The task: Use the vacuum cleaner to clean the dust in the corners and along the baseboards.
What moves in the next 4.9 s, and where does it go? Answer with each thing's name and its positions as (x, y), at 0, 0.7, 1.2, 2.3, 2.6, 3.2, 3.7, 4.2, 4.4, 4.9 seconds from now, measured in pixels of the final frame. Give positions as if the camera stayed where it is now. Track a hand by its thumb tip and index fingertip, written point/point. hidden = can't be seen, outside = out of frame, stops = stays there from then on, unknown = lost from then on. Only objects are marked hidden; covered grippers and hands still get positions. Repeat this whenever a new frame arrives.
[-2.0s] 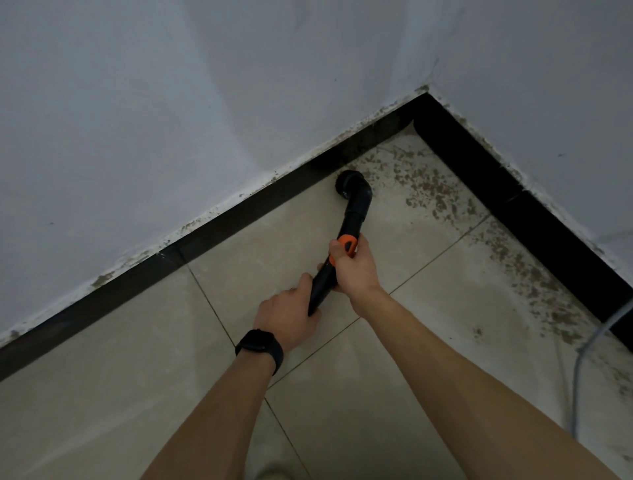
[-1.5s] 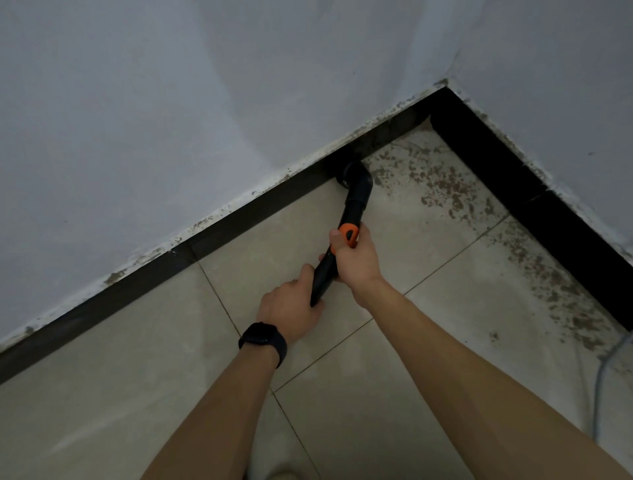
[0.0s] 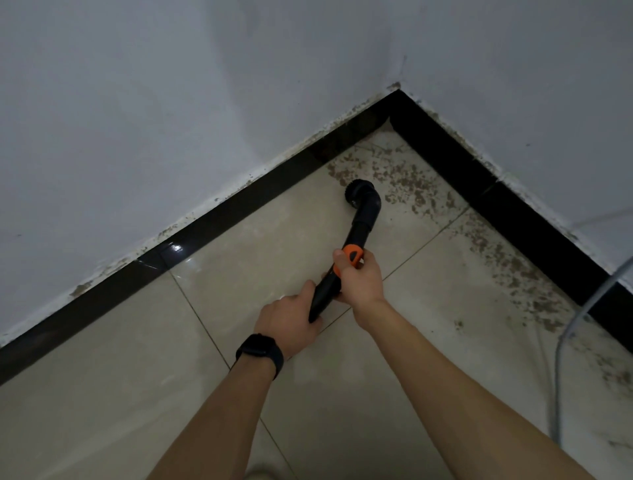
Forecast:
black vacuum hose wand with orange collar and brush nozzle: (351, 253) (337, 231) (325, 220) (377, 294) (368, 267) (348, 229) (345, 208) (356, 193) (361, 189) (369, 179)
left hand: (319, 314)/(312, 296) (307, 291)/(300, 273) (300, 284)/(293, 266) (331, 346)/(328, 322) (329, 327)/(325, 308) (317, 288)/(311, 272) (307, 258)/(303, 241) (313, 237)/(312, 219) (316, 231)/(316, 214) (323, 219)/(323, 203)
right hand: (335, 249)/(342, 251) (321, 229)/(327, 229) (309, 217)/(314, 220) (359, 286)/(361, 289) (349, 259)/(353, 263) (331, 223)/(337, 227) (326, 202)/(333, 206) (343, 189)/(348, 198) (350, 186)/(354, 194) (356, 175)/(360, 184)

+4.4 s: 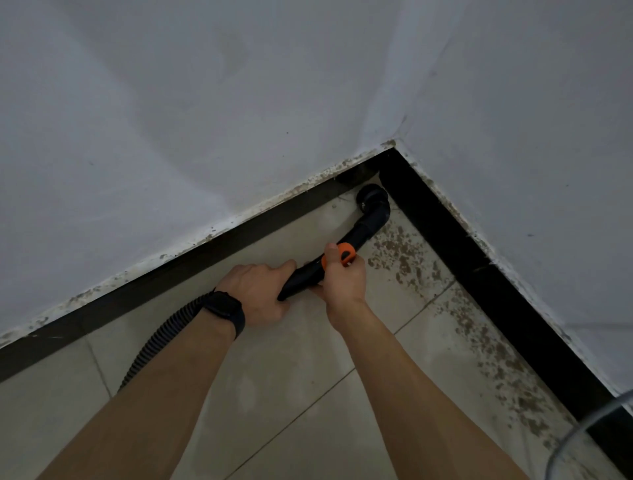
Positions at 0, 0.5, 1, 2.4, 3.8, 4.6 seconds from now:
black vacuum hose wand with orange collar and brush nozzle: (344, 252) (354, 242) (350, 233) (343, 243) (310, 320) (350, 301)
left hand: (287, 298)/(289, 277) (297, 284)/(298, 264) (297, 277)/(299, 259) (297, 302)/(295, 284) (257, 396)/(254, 377) (299, 364)/(297, 342)
right hand: (332, 246)/(334, 254) (340, 235)/(343, 243) (336, 226)/(339, 236) (329, 237)/(332, 245) (294, 313)/(301, 316) (332, 291)/(338, 294)

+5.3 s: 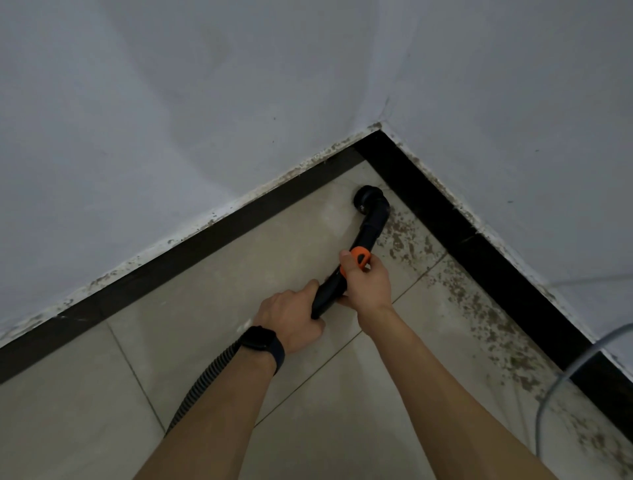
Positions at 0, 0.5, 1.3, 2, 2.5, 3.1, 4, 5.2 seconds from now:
black vacuum hose wand with orange collar and brush nozzle: (359, 256) (360, 260) (368, 233) (363, 246) (343, 254) (328, 333) (357, 307) (364, 272)
left hand: (316, 317)/(315, 299) (314, 323)/(312, 308) (324, 291)/(322, 279) (304, 286)/(306, 271) (296, 316)/(295, 305) (276, 400)/(278, 379) (300, 365)/(296, 342) (312, 327)/(308, 309)
right hand: (344, 250)/(350, 256) (343, 252)/(348, 259) (355, 227)/(358, 238) (347, 239)/(350, 252) (327, 247)/(338, 260) (311, 328)/(307, 338) (340, 301)/(335, 315) (343, 272)/(345, 283)

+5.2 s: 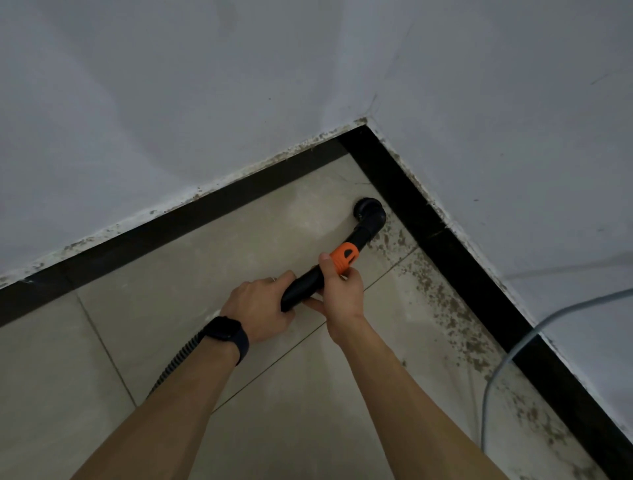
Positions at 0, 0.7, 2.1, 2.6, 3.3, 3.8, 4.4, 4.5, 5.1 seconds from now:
black vacuum hose wand with orange collar and brush nozzle: (343, 256) (359, 248) (324, 322) (338, 311) (343, 302) (355, 294) (371, 282) (373, 280) (367, 269)
left hand: (290, 306)/(288, 289) (303, 291)/(303, 274) (263, 376)/(263, 363) (281, 357)/(278, 340) (292, 347)/(289, 322) (304, 335)/(301, 313) (320, 317)/(320, 297) (321, 315)/(321, 294) (312, 317)/(309, 298)
right hand: (324, 255)/(324, 266) (339, 246)/(339, 258) (300, 320)/(306, 329) (316, 310)/(319, 318) (325, 299)/(323, 308) (336, 291)/(334, 302) (353, 279)/(349, 289) (354, 278)/(351, 287) (354, 259)/(352, 267)

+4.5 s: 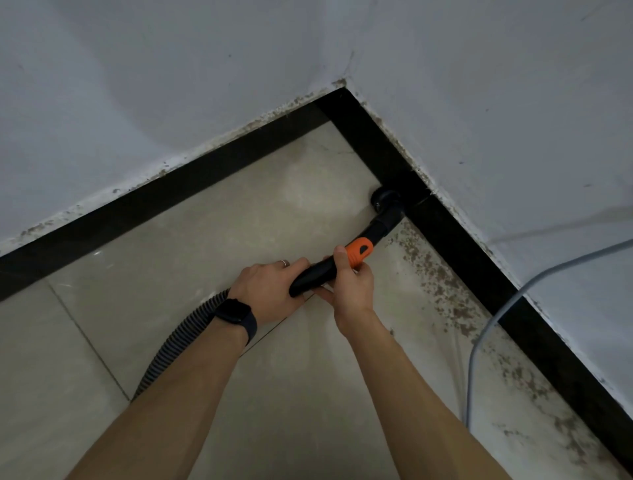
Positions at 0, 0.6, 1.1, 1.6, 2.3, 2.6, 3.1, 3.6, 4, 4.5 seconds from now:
black vacuum hose wand with orange collar and brush nozzle: (357, 251) (351, 241) (326, 305) (328, 307) (350, 290) (361, 283) (359, 261) (346, 274) (306, 311) (324, 325)
left hand: (304, 289)/(305, 269) (296, 292)/(292, 273) (265, 360)/(263, 338) (286, 344)/(286, 315) (307, 317)/(307, 295) (316, 308)/(317, 286) (318, 289)/(317, 268) (307, 305)/(306, 281) (265, 345)/(262, 321) (281, 357)/(280, 333)
right hand: (338, 250)/(336, 260) (336, 231)/(336, 240) (310, 292)/(317, 296) (322, 288)/(334, 284) (347, 270)/(361, 264) (357, 266)/(371, 259) (355, 243)/(364, 240) (341, 257)/(347, 255) (302, 289)/(314, 288) (322, 302)/(331, 301)

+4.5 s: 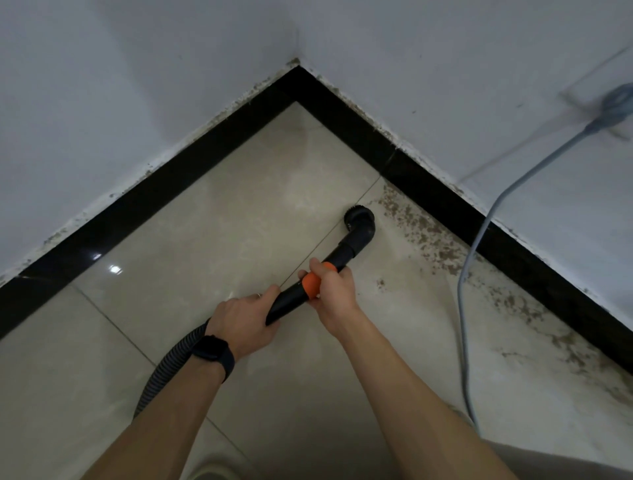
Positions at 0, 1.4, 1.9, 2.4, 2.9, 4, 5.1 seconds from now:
black vacuum hose wand with orange collar and brush nozzle: (314, 282) (344, 232) (329, 221) (345, 238) (333, 221) (289, 300) (223, 344)
left hand: (280, 314)/(275, 294) (310, 258)/(307, 241) (296, 248)/(291, 232) (307, 261)/(305, 248) (298, 248)/(296, 237) (256, 338)/(248, 326) (176, 402)/(168, 391)
right hand: (308, 262)/(318, 262) (339, 215)/(345, 215) (323, 205)/(335, 204) (341, 222)/(348, 223) (331, 203)/(339, 206) (286, 275)/(295, 278) (239, 301)/(247, 305)

